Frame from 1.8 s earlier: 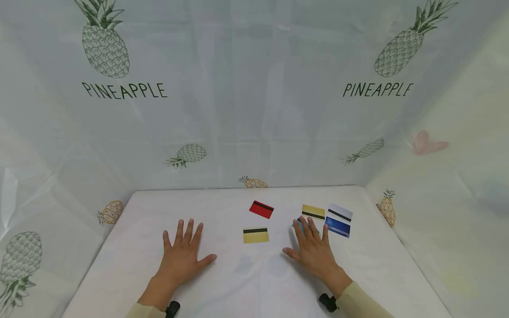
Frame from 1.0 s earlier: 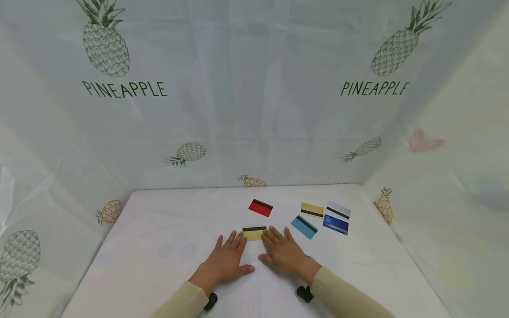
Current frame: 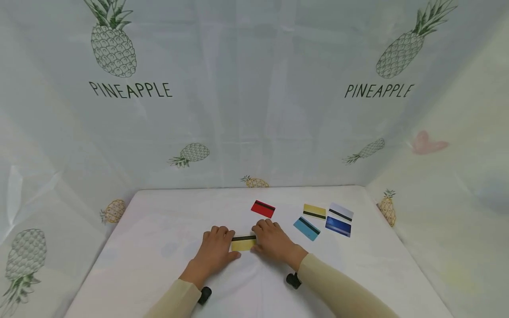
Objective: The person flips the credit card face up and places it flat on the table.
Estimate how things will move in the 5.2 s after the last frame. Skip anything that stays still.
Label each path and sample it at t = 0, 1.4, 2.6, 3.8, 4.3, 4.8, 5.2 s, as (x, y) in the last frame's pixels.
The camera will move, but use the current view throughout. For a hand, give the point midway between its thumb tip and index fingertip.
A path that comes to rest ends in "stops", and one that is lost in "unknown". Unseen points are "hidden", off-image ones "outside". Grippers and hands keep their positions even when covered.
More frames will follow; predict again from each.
gold credit card: (243, 243) (243, 243) (242, 238) (242, 237) (241, 237) (239, 237) (234, 236)
left hand: (236, 249) (236, 248) (238, 241) (241, 242) (237, 241) (233, 242) (224, 241)
right hand: (253, 244) (251, 245) (249, 241) (246, 243) (248, 239) (247, 239) (244, 239)

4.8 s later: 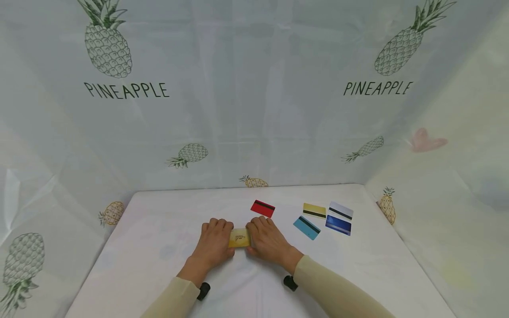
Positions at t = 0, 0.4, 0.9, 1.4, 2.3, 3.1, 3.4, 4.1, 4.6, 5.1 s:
gold credit card: (239, 238) (234, 237) (229, 234) (227, 232) (228, 233) (223, 228) (215, 225) (204, 220) stops
left hand: (232, 242) (224, 241) (220, 238) (218, 237) (219, 240) (227, 250) (218, 247) (207, 244) stops
right hand: (247, 240) (243, 239) (240, 236) (239, 234) (240, 239) (231, 244) (223, 240) unknown

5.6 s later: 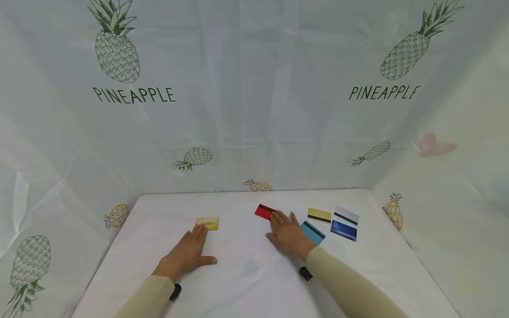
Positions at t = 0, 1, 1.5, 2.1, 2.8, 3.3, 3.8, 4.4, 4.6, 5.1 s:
red and white credit card: (266, 213) (256, 234) (253, 242) stops
right hand: (269, 228) (267, 253) (265, 262) (265, 255) (260, 251) stops

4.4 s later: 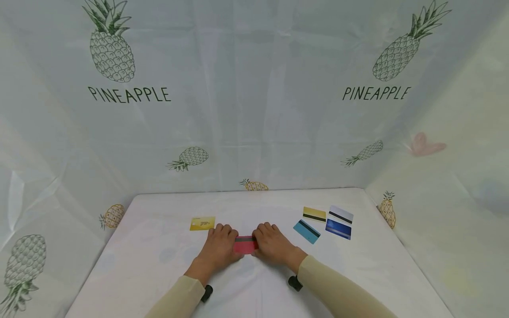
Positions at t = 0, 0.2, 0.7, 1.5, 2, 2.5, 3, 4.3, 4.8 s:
red and white credit card: (245, 245) (245, 245) (246, 242) (252, 242) (247, 241) (243, 242) (239, 244) (207, 245) (203, 245)
left hand: (240, 250) (240, 249) (241, 244) (252, 246) (243, 245) (238, 247) (234, 248) (197, 250) (191, 250)
right hand: (254, 249) (255, 249) (255, 246) (250, 247) (251, 244) (250, 244) (248, 247) (220, 247) (215, 248)

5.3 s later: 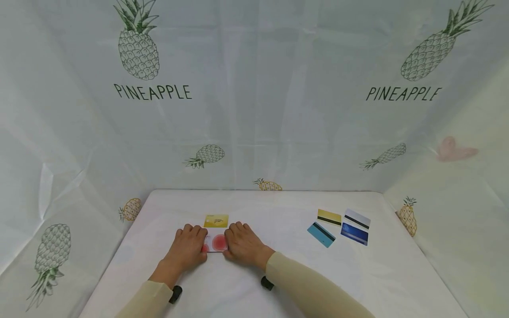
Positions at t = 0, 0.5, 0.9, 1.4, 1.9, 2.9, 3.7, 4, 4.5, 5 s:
light blue credit card: (321, 234) (321, 234) (321, 234) (321, 234) (321, 234) (321, 234) (321, 234) (308, 233) (276, 237) (266, 242)
left hand: (204, 247) (203, 246) (213, 258) (213, 259) (213, 259) (215, 260) (215, 260) (218, 259) (249, 262) (262, 264)
right hand: (227, 247) (226, 248) (229, 254) (223, 258) (221, 257) (263, 246) (326, 249) (314, 249) (282, 253) (272, 257)

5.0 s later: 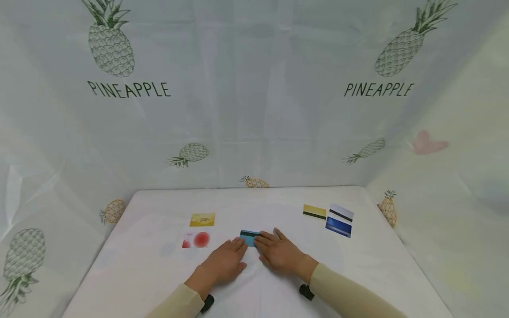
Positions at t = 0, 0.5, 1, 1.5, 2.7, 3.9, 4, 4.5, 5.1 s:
left hand: (248, 261) (247, 253) (246, 245) (246, 244) (246, 241) (253, 240) (252, 240) (246, 238) (244, 239)
right hand: (257, 253) (265, 243) (259, 244) (259, 244) (258, 240) stops

